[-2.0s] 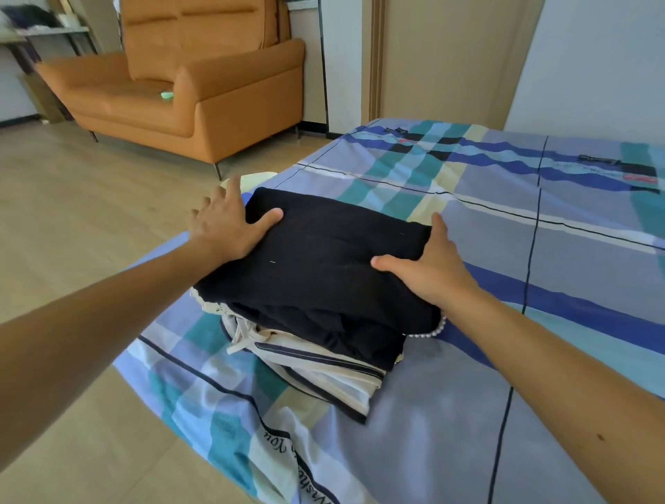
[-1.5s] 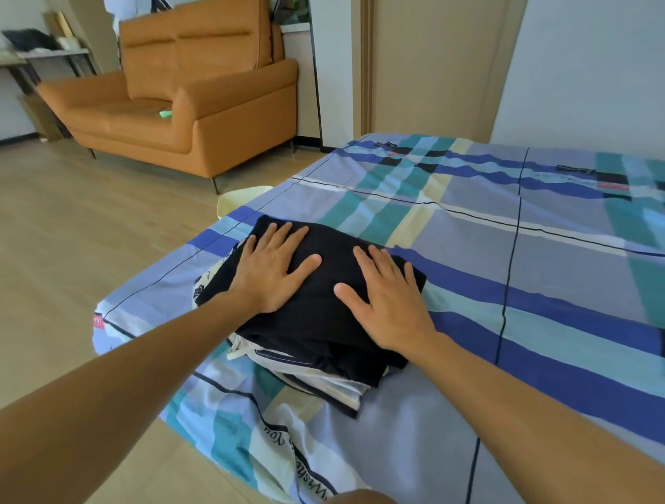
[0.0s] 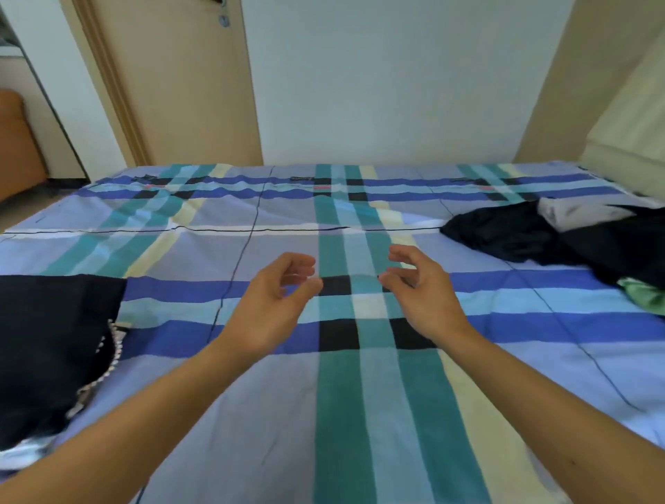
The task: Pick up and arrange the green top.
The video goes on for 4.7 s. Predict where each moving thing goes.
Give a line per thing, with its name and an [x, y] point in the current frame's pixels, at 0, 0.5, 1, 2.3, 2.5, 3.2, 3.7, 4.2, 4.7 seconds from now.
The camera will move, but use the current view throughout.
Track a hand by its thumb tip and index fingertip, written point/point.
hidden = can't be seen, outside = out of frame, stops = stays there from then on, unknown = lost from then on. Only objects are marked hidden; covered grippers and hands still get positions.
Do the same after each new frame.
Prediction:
green top: [646, 296] [646, 296] [646, 296] [510, 361] [450, 337] [401, 306] [403, 336] [388, 383] [376, 374]
left hand: [316, 278]/[317, 264] [384, 327]/[375, 305] [349, 394]/[350, 357] [475, 305]/[479, 294] [387, 255]/[385, 246] [263, 261]/[276, 257] [276, 292]/[299, 268] [332, 366]/[343, 361] [360, 332]/[357, 336]
right hand: [382, 274]/[387, 249] [510, 278]/[519, 266] [643, 321]/outside [521, 267]/[465, 283] [466, 287]/[461, 261] [510, 217]/[502, 226] [471, 257]/[465, 244] [434, 288]/[448, 302] [407, 333]/[381, 276]

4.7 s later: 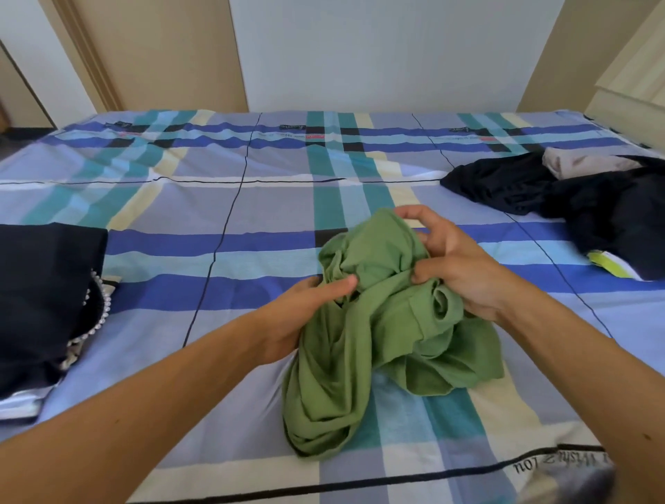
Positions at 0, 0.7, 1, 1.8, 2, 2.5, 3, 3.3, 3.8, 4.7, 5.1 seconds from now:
green top: [379, 322] [327, 254] [327, 255] [347, 276] [350, 302] [370, 286] [368, 203] [389, 96] [352, 139] [427, 247] [408, 165]
left hand: [362, 281]/[357, 287] [293, 198]/[327, 186] [280, 186]/[328, 180] [274, 265]/[304, 262] [333, 255]/[333, 274] [322, 286]/[322, 272] [291, 102]/[289, 103] outside [275, 31]/[262, 23] [402, 163]/[396, 175] [344, 218]/[335, 225]
right hand: [412, 282]/[385, 222] [393, 246]/[381, 253] [359, 304]/[343, 265] [466, 259]/[444, 241] [380, 299]/[362, 244] [475, 203]/[482, 195] [517, 90]/[520, 73] outside outside outside outside

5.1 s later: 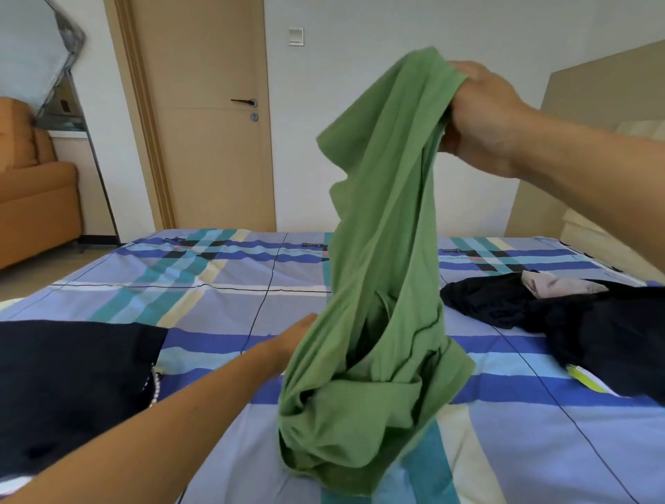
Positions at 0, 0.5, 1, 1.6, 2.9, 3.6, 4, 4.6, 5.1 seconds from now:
green top: [379, 307] [418, 326] [407, 329] [322, 404] [348, 411] [310, 369] [374, 280] [361, 329] [354, 317]
left hand: [347, 330]/[341, 334] [383, 409]/[354, 386] [303, 242]/[317, 248] [415, 450]/[428, 435] [353, 375]/[347, 368] unknown
right hand: [415, 87]/[392, 98] [454, 125]/[439, 128] [493, 182]/[477, 195] [365, 396]/[369, 387] [395, 343]/[382, 343] [405, 359]/[402, 364] [465, 212]/[461, 217] [398, 158]/[412, 165] [373, 166]/[386, 182]

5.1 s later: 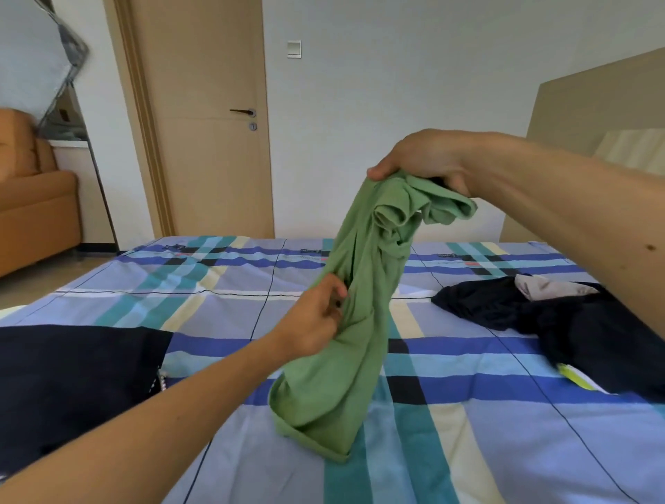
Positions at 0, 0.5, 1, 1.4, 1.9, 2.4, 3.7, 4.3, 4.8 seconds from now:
green top: [353, 317] [388, 344] [393, 355] [397, 344] [379, 327] [375, 325] [387, 319] [404, 280] [383, 308]
left hand: [327, 311]/[344, 301] [301, 354]/[304, 348] [351, 333]/[342, 327] [341, 255]/[357, 261] [313, 179]/[317, 186] [323, 152]/[323, 159] [379, 161]/[392, 134] [399, 122]/[416, 94] [405, 138]/[440, 110]
right hand: [370, 176]/[381, 191] [415, 221]/[421, 237] [416, 235]/[420, 256] [481, 252]/[493, 267] [469, 223]/[486, 245] [481, 261]/[493, 263] [426, 173]/[399, 179] [454, 92]/[443, 44] [409, 181]/[403, 127]

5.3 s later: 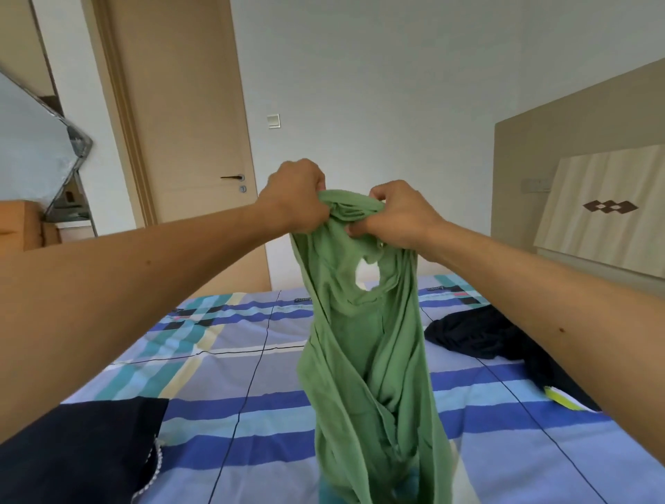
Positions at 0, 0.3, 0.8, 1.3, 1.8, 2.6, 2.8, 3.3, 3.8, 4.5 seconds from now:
green top: [369, 348] [348, 351] [378, 359] [373, 365] [382, 375] [354, 350] [348, 354] [343, 355] [352, 344] [342, 350]
left hand: [308, 206]/[315, 206] [312, 196]/[316, 193] [367, 200]/[379, 241] [361, 202]/[370, 214] [386, 257]/[402, 235] [339, 207]/[348, 183] [330, 209]/[337, 184] [301, 207]/[306, 181] [262, 173]/[259, 157] [241, 211]/[234, 212]
right hand: [351, 233]/[365, 225] [348, 225]/[351, 220] [375, 206]/[389, 193] [379, 211]/[407, 212] [404, 228]/[396, 236] [396, 454]/[416, 455] [391, 454]/[393, 463] [425, 377]/[401, 381] [400, 204]/[403, 219] [431, 209]/[433, 201]

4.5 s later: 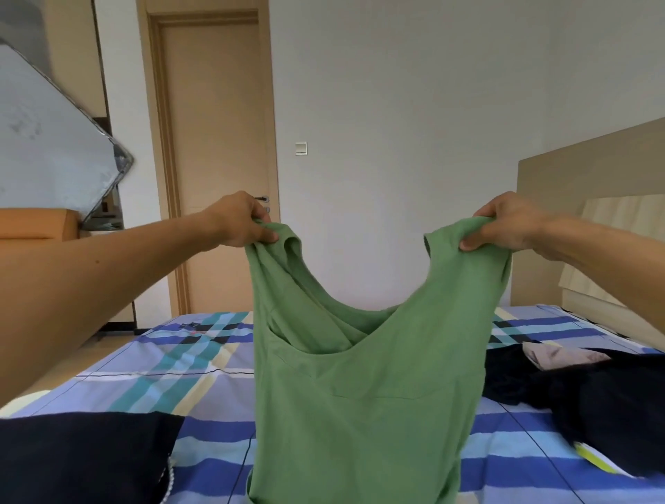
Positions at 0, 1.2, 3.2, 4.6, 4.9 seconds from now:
green top: [366, 385] [372, 364] outside outside outside
left hand: [276, 238]/[270, 240] [386, 157]/[385, 186] outside [339, 430]/[339, 429] [326, 403]/[337, 404]
right hand: [461, 249]/[463, 241] [384, 180]/[374, 186] outside [385, 409]/[378, 419] [386, 407]/[378, 419]

